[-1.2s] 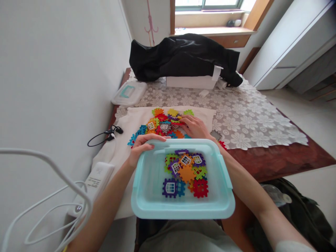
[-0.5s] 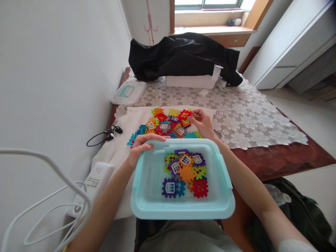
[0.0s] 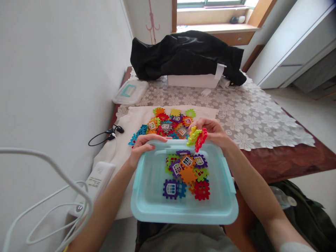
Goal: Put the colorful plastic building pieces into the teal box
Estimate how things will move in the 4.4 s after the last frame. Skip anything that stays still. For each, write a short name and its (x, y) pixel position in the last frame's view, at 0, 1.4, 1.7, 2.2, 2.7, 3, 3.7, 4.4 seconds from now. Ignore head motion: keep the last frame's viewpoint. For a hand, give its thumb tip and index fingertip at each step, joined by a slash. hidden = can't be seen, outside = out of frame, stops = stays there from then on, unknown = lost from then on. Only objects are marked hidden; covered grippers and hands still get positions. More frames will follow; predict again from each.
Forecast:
red and lime green building pieces: (197, 138) (184, 182) stops
gray window tile and yellow gear: (181, 130) (182, 129) (181, 128) (196, 115) (191, 135) (178, 177) stops
right hand: (201, 138)/(198, 132) (181, 140)/(177, 136) (183, 131)/(180, 132) (200, 112)/(199, 113) (196, 130)/(193, 126) (204, 128)/(192, 134) (182, 132)/(176, 130) (182, 129)/(174, 121)

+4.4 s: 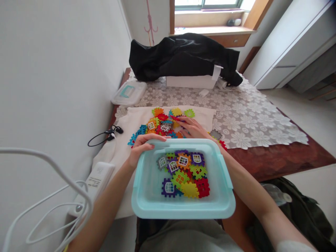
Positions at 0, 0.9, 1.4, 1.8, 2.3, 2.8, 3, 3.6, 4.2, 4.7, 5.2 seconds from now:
purple window tile and red gear: (177, 120) (182, 120) (184, 120) (189, 127) (192, 167) stops
red and orange building pieces: hidden hidden hidden hidden (186, 124) (186, 124) (187, 124) (190, 124) (192, 126) (192, 125) (195, 122)
right hand: (181, 129)/(173, 122) (184, 127)/(183, 125) (189, 119)/(188, 119) (195, 122)/(192, 118) (190, 120)/(186, 118) (188, 127)/(187, 122) (188, 127)/(187, 122) (194, 127)/(187, 120) (193, 126)/(189, 123) (192, 127)/(185, 120) (191, 123)/(189, 121)

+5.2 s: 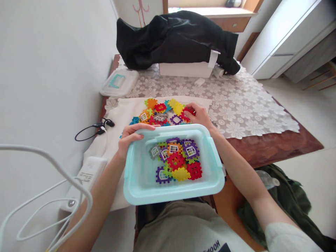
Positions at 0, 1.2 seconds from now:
red and orange building pieces: (188, 111) (188, 137)
right hand: (185, 113)/(183, 111) (192, 122)/(191, 126)

